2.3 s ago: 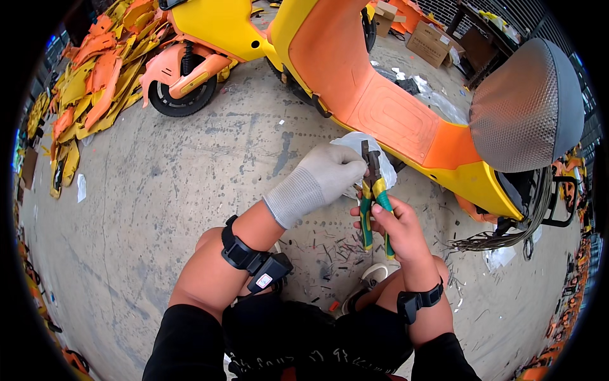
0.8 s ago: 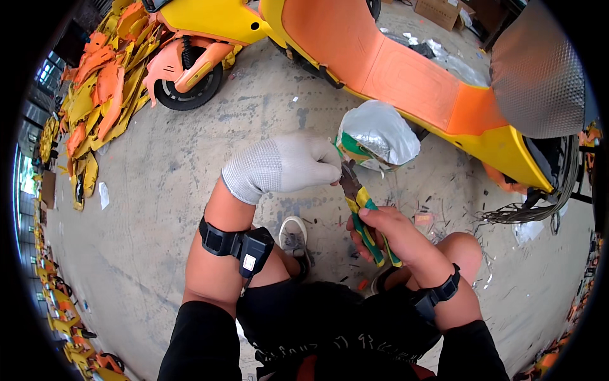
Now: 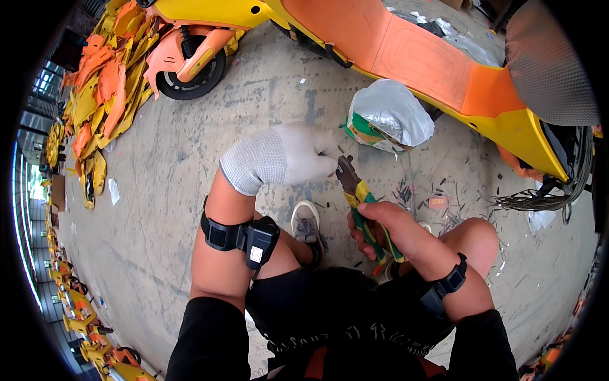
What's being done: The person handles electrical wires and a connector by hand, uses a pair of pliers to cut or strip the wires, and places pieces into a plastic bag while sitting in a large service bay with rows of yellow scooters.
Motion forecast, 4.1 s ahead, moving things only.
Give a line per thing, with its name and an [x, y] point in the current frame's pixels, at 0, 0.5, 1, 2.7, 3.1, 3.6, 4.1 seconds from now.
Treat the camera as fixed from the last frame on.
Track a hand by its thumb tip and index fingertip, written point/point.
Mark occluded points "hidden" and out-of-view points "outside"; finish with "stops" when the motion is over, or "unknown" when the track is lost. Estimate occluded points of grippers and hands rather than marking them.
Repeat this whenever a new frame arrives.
green and yellow pliers: [360, 196] [365, 186] [373, 179] [380, 174] [378, 165] [393, 154] [408, 182]
short black-sheathed wire piece: [336, 170] hidden hidden [373, 146] [378, 135] [355, 140] [375, 137]
left hand: [333, 165]/[326, 164] [361, 150]/[332, 151] [381, 145]/[350, 147] [369, 139]/[365, 149] [365, 141]/[361, 150] [349, 123]/[352, 134] [376, 109]/[383, 123]
right hand: [360, 205]/[354, 228] [360, 209]/[357, 218] [367, 190]/[355, 197] [375, 204]/[366, 216] [369, 199]/[371, 203] [391, 184]/[375, 196] [427, 228]/[385, 242]

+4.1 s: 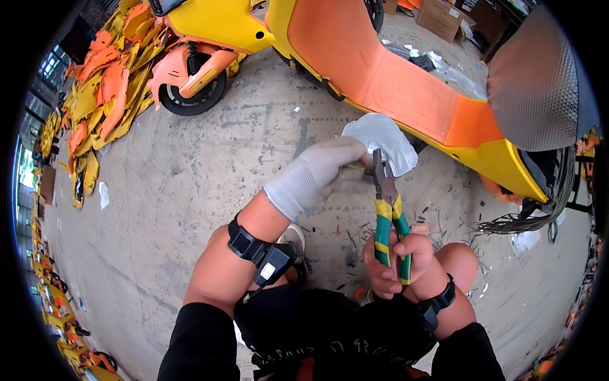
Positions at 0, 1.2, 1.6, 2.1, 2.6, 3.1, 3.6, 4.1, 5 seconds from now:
green and yellow pliers: [387, 207] [388, 277] [419, 210] [415, 206] [413, 204] [427, 202] [436, 200] [449, 195] [422, 200]
short black-sheathed wire piece: [360, 167] [342, 138] [370, 183] [388, 207] [381, 201] [396, 205] [390, 199] hidden hidden
left hand: [362, 142]/[367, 155] [341, 120]/[347, 133] [376, 160]/[375, 167] [396, 189]/[393, 184] [364, 142]/[365, 152] [398, 202]/[389, 217] [379, 159]/[377, 174] [340, 115]/[342, 118] [345, 117]/[345, 120]
right hand: [404, 246]/[366, 258] [410, 307]/[356, 264] [414, 239]/[401, 198] [394, 209]/[397, 199] [392, 209]/[399, 198] [403, 200]/[411, 188] [418, 197]/[425, 188] [436, 189]/[441, 187] [414, 182]/[417, 189]

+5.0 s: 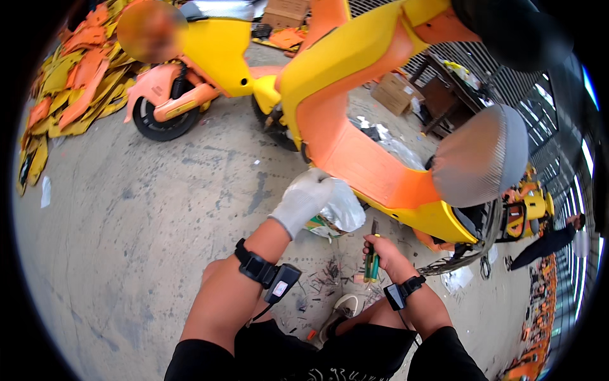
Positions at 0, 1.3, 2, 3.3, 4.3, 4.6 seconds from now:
green and yellow pliers: [372, 250] [495, 224] [496, 219] [544, 239] [456, 216] [402, 204]
long grey cable: hidden hidden hidden [501, 253] [389, 142] [302, 166]
left hand: [328, 180]/[324, 182] [332, 198]/[323, 203] [342, 206]/[333, 210] [356, 213]/[345, 216] [396, 268]/[388, 255] [349, 199]/[349, 216]
right hand: [365, 236]/[367, 241] [495, 221]/[499, 218] [498, 218]/[500, 214] [557, 226]/[556, 228] [438, 199]/[447, 199] [388, 189]/[390, 190]

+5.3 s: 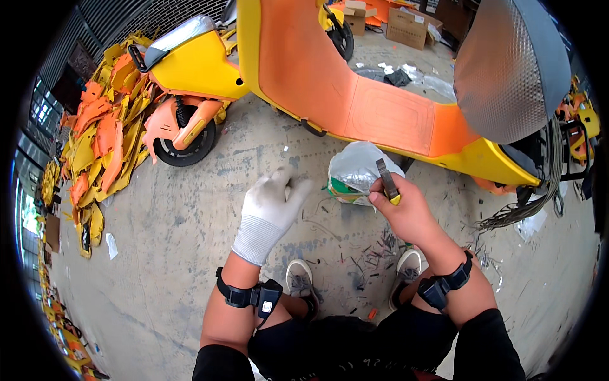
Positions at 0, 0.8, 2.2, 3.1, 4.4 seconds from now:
green and yellow pliers: [392, 194] [389, 215] [380, 215] [387, 211] [386, 211]
long grey cable: [333, 191] [367, 188] [373, 194] [381, 184] [380, 183]
left hand: [312, 191]/[297, 182] [356, 196]/[356, 197] [386, 211]/[373, 201] [368, 195]/[365, 202] [369, 196]/[361, 200]
right hand: [372, 197]/[375, 192] [384, 225]/[384, 188] [374, 229]/[375, 190] [384, 239]/[378, 230] [386, 237]/[382, 234]

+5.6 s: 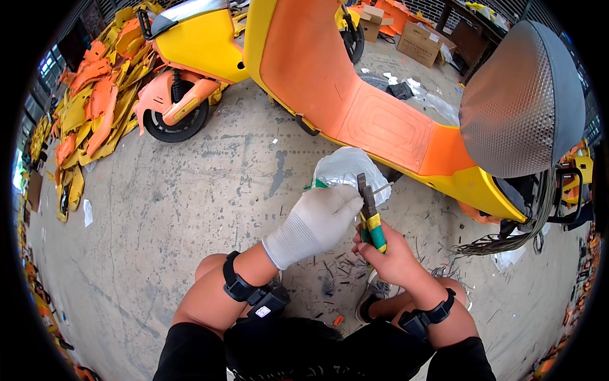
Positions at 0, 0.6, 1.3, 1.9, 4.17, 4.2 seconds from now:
green and yellow pliers: [372, 220] [375, 223] [377, 225] [382, 221] stops
long grey cable: [373, 193] [374, 196] [372, 200] [376, 207] [369, 236] [369, 236]
left hand: [358, 205]/[354, 202] [358, 204]/[360, 218] [355, 201]/[359, 219] [362, 208]/[365, 225] [361, 215]/[378, 242] [362, 216]/[377, 242]
right hand: [362, 246]/[359, 231] [365, 245]/[365, 205] [363, 250]/[365, 204] [360, 240]/[370, 185] [361, 244]/[364, 203] [361, 244]/[365, 202]

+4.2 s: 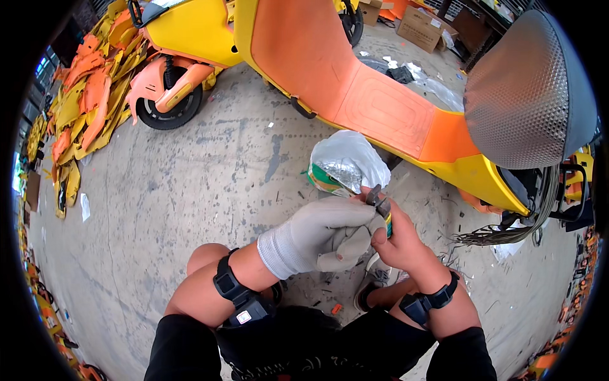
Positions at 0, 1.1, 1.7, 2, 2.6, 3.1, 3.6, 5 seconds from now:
long grey cable: [368, 227] [355, 209] [355, 211] [353, 210] [353, 208] [354, 183] [355, 185] [361, 188]
left hand: [361, 206]/[376, 234] [359, 217]/[352, 221] [360, 223]/[354, 222] [358, 225]/[353, 221] [357, 222]/[352, 217] [343, 197]/[337, 198] [346, 198]/[344, 203] [349, 193]/[350, 200]
right hand: [360, 234]/[364, 189] [362, 239]/[365, 204] [360, 234]/[364, 211] [358, 232]/[363, 210] [357, 236]/[360, 208] [362, 230]/[368, 191] [368, 229]/[370, 191] [365, 232]/[367, 198]

